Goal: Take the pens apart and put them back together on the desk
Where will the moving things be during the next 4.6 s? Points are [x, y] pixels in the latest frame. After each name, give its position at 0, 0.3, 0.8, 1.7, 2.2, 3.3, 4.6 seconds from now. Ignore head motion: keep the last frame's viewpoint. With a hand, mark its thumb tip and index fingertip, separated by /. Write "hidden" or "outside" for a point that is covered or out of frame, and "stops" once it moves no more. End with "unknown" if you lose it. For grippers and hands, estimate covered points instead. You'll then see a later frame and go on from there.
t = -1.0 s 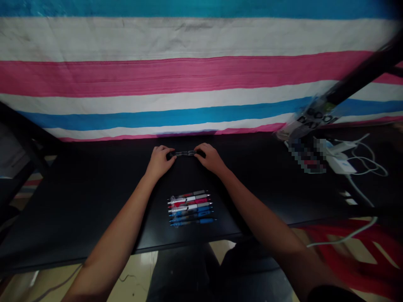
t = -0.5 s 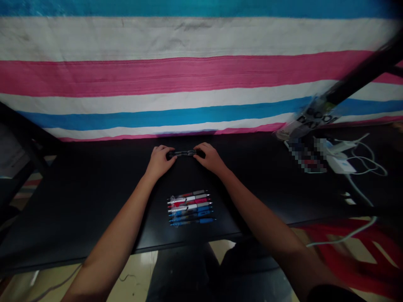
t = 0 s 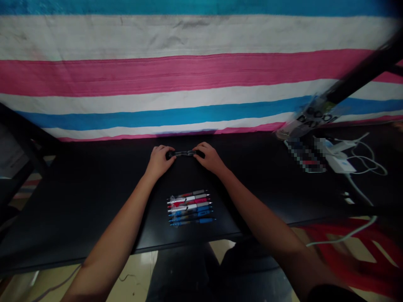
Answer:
red and gray pen: [188, 195] [188, 195] [188, 195] [186, 190] [188, 163] [186, 161] [183, 157]
gray pen grip section: [200, 192] [200, 192] [200, 192] [195, 173] [193, 162] [192, 160] [199, 150]
left hand: [174, 156]/[175, 151] [174, 157]/[175, 151] [174, 157]/[175, 150] [177, 152]/[179, 150] [187, 165]/[190, 165] [184, 164]/[186, 161] [182, 160]/[183, 161]
right hand: [195, 155]/[192, 152] [195, 155]/[193, 154] [195, 153]/[193, 151] [195, 189]/[193, 186] [190, 158]/[195, 168] [189, 159]/[192, 165] [194, 153]/[196, 151]

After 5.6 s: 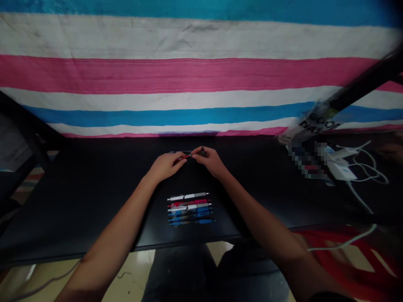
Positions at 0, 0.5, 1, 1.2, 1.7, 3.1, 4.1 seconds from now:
gray pen grip section: [203, 151] [206, 150] [209, 149] [210, 149] [213, 146] [208, 151] [201, 150]
right hand: [192, 156]/[192, 155] [194, 154]/[193, 154] [198, 152]/[195, 151] [200, 150]/[197, 150] [204, 145]/[204, 145] [206, 140]/[205, 150] [202, 146]/[200, 148]

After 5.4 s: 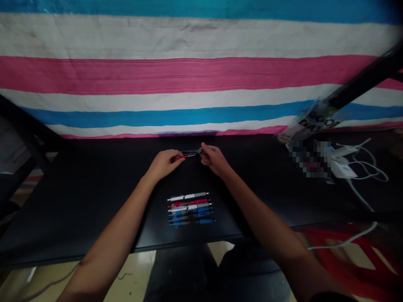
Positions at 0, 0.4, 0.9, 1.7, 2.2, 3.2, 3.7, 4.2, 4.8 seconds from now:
gray pen grip section: [200, 150] [197, 151] [196, 151] [202, 148] [208, 155] [203, 167] [199, 169] hidden hidden
right hand: [201, 143]/[202, 153] [198, 147]/[194, 150] [197, 148]/[193, 150] [203, 141]/[202, 149] [201, 146]/[205, 152] [198, 163]/[189, 157] [190, 161]/[186, 154] [190, 157]/[192, 162] [194, 153]/[191, 152]

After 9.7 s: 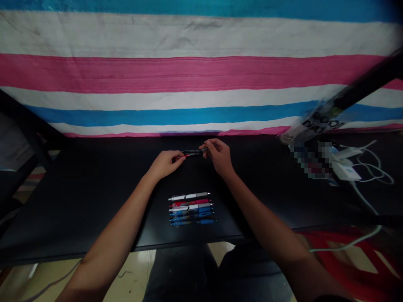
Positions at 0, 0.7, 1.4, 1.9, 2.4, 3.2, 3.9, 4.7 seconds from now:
red and gray pen: [181, 157] [183, 156] [188, 155] [188, 152] [187, 152] [187, 152] stops
left hand: [184, 159]/[185, 160] [185, 158]/[185, 160] [185, 160]/[186, 157] [182, 156]/[182, 156] [183, 156]/[184, 156] [182, 154]/[180, 149] [176, 151]/[179, 148] [176, 149]/[181, 145]
right hand: [206, 141]/[205, 145] [201, 144]/[201, 146] [194, 153]/[195, 149] [198, 149]/[200, 145] [196, 153]/[195, 150] stops

